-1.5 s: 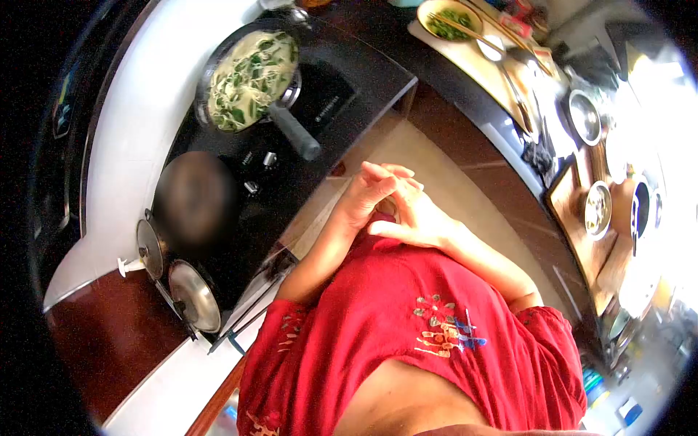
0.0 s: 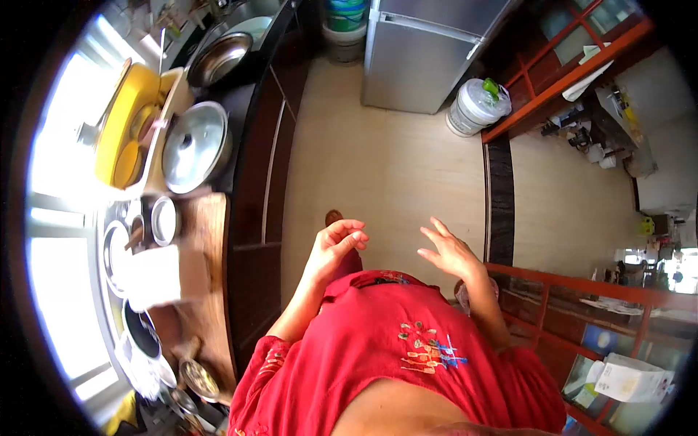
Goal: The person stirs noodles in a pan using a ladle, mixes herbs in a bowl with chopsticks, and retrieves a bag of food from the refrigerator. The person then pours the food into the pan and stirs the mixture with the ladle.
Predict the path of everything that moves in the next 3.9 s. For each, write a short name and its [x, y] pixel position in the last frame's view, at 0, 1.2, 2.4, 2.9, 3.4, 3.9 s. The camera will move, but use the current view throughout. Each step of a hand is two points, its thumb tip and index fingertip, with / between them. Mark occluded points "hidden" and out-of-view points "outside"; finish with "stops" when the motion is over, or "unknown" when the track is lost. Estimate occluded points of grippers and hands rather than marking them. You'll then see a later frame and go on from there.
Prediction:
silver upper refrigerator door: [442, 15] outside [556, 65] outside stops
left hand: [359, 235]/[362, 227] [302, 5]/[304, 6] [451, 6]/[455, 9] [453, 2]/[457, 7] outside/[455, 2] outside
right hand: [422, 253]/[427, 228] [414, 21]/[402, 18] [540, 126]/[537, 126] [508, 31]/[505, 33] outside outside

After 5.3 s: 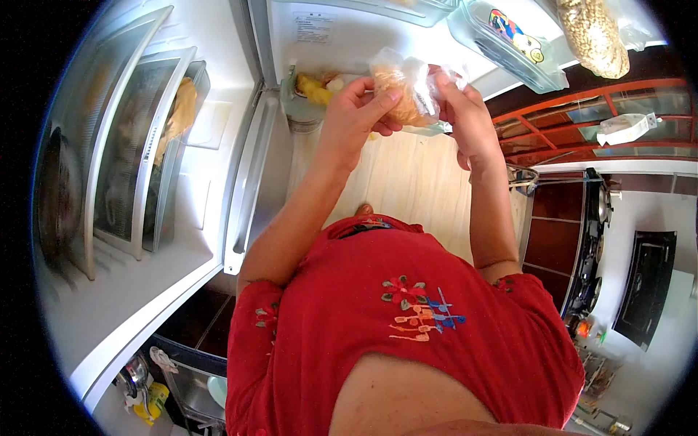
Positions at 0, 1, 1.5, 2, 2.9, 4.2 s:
silver upper refrigerator door: [436, 41] [436, 41] [436, 41] [436, 41] [448, 37] [564, 204]
thin plastic bag with handles holding pale food: [409, 93] [370, 166] [299, 205] [269, 172] [260, 198] [294, 394]
clear zip bag of orange dried shrimp: hidden hidden [321, 76] [286, 100] [289, 150] [295, 367]
left hand: [397, 91]/[394, 91] [377, 178]/[368, 155] [303, 196]/[299, 181] [260, 158]/[273, 150] [263, 180]/[254, 165] [306, 400]/[289, 388]
right hand: [440, 76]/[425, 76] [366, 165]/[363, 139] [328, 73]/[320, 67] [323, 103]/[307, 98] [512, 121]/[498, 116] [431, 288]/[440, 257]

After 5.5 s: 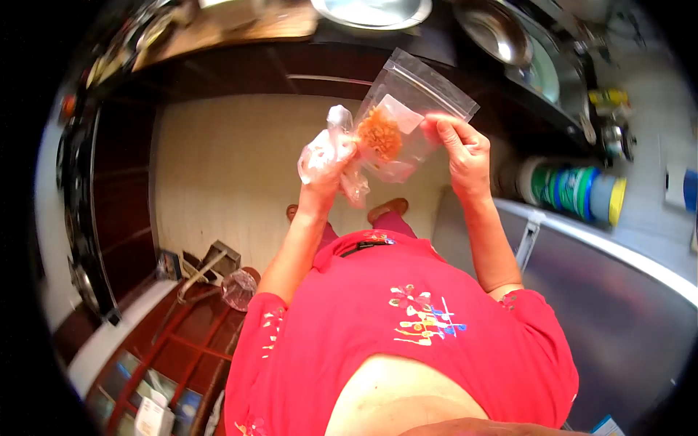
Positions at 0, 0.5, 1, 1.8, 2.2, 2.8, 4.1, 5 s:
thin plastic bag with handles holding pale food: [335, 161] [135, 246] [92, 209] [67, 167] [59, 169] [56, 140] [67, 122] [65, 123]
clear zip bag of orange dried shrimp: [404, 118] [123, 198] [90, 195] [65, 157] [56, 158] hidden [66, 116] [66, 112]
left hand: [350, 147]/[350, 141] [130, 235]/[131, 229] [83, 197]/[90, 197] [64, 160]/[69, 157] [56, 161]/[60, 158] unknown
right hand: [441, 126]/[429, 119] [124, 187]/[130, 183] [88, 199]/[89, 192] [65, 163]/[68, 161] [55, 164]/[59, 161] unknown

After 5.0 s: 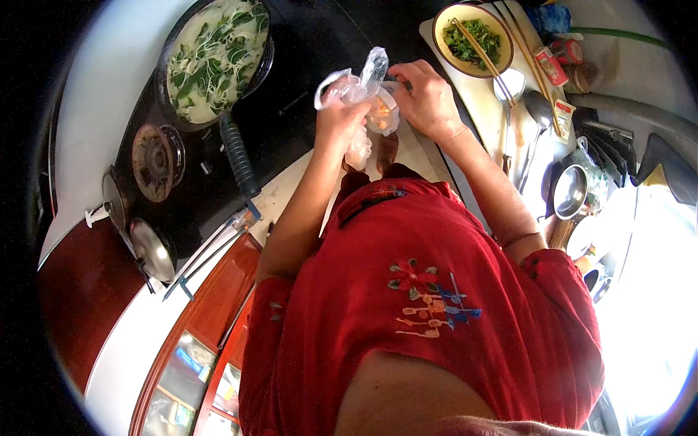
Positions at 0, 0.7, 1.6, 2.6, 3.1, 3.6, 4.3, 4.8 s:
thin plastic bag with handles holding pale food: [351, 118] [330, 119] [355, 111] [283, 123] [209, 133] [181, 142] [176, 149] [173, 194]
clear zip bag of orange dried shrimp: [382, 107] [370, 106] [420, 102] [330, 85] [225, 88] [179, 106] [141, 66] [158, 23]
left hand: [369, 101]/[361, 86] [334, 92]/[348, 66] [382, 77]/[389, 60] [281, 91]/[296, 79] [188, 105]/[197, 98] [158, 118]/[158, 99] [148, 122]/[159, 116] [149, 173]/[154, 164]
right hand: [400, 89]/[396, 73] [386, 146]/[388, 69] [422, 121]/[402, 79] [362, 79]/[345, 90] [279, 91]/[279, 57] [218, 131]/[203, 73] [141, 31]/[141, 20] [134, 2]/outside

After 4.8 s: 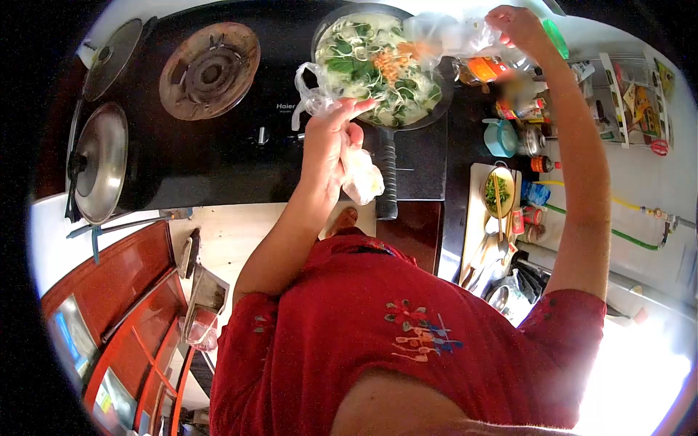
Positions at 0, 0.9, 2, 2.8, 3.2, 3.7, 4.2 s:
thin plastic bag with handles holding pale food: [344, 147] [357, 149] [414, 156] [436, 165] [444, 156] [482, 159] [530, 241]
clear zip bag of orange dried shrimp: [453, 35] [470, 57] [469, 122] [493, 161] [497, 163] [494, 193] [523, 267]
left hand: [353, 103]/[353, 102] [372, 109]/[371, 110] [445, 142]/[439, 142] [463, 164]/[463, 166] [470, 160]/[466, 147] [503, 162]/[498, 161] [532, 248]/[531, 245]
right hand: [489, 19]/[491, 19] [509, 54]/[510, 53] [468, 169]/[466, 152] [497, 201]/[487, 192] [500, 200]/[492, 196] [496, 221]/[489, 218] [530, 267]/[525, 261]

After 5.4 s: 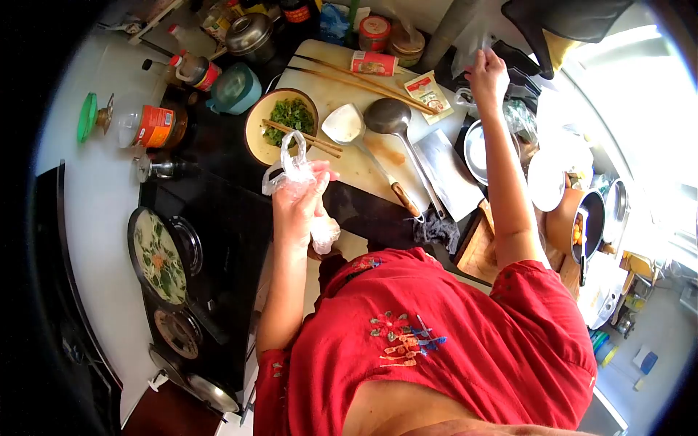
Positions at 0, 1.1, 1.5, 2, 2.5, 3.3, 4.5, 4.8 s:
thin plastic bag with handles holding pale food: [305, 194] [226, 226] [179, 265] [139, 336] [125, 305] [157, 298] [137, 317] [134, 296]
left hand: [326, 176]/[325, 164] [177, 233]/[209, 194] [146, 285]/[154, 255] [118, 349]/[110, 315] [114, 337]/[113, 325] [155, 315]/[139, 300] [122, 319]/[120, 311] [127, 308]/[117, 300]
right hand: [477, 52]/[475, 55] [270, 237]/[262, 198] [227, 249]/[226, 231] [129, 328]/[111, 306] [129, 258]/[126, 260] [130, 263]/[123, 257] [140, 324]/[136, 303] [122, 278]/[127, 269]

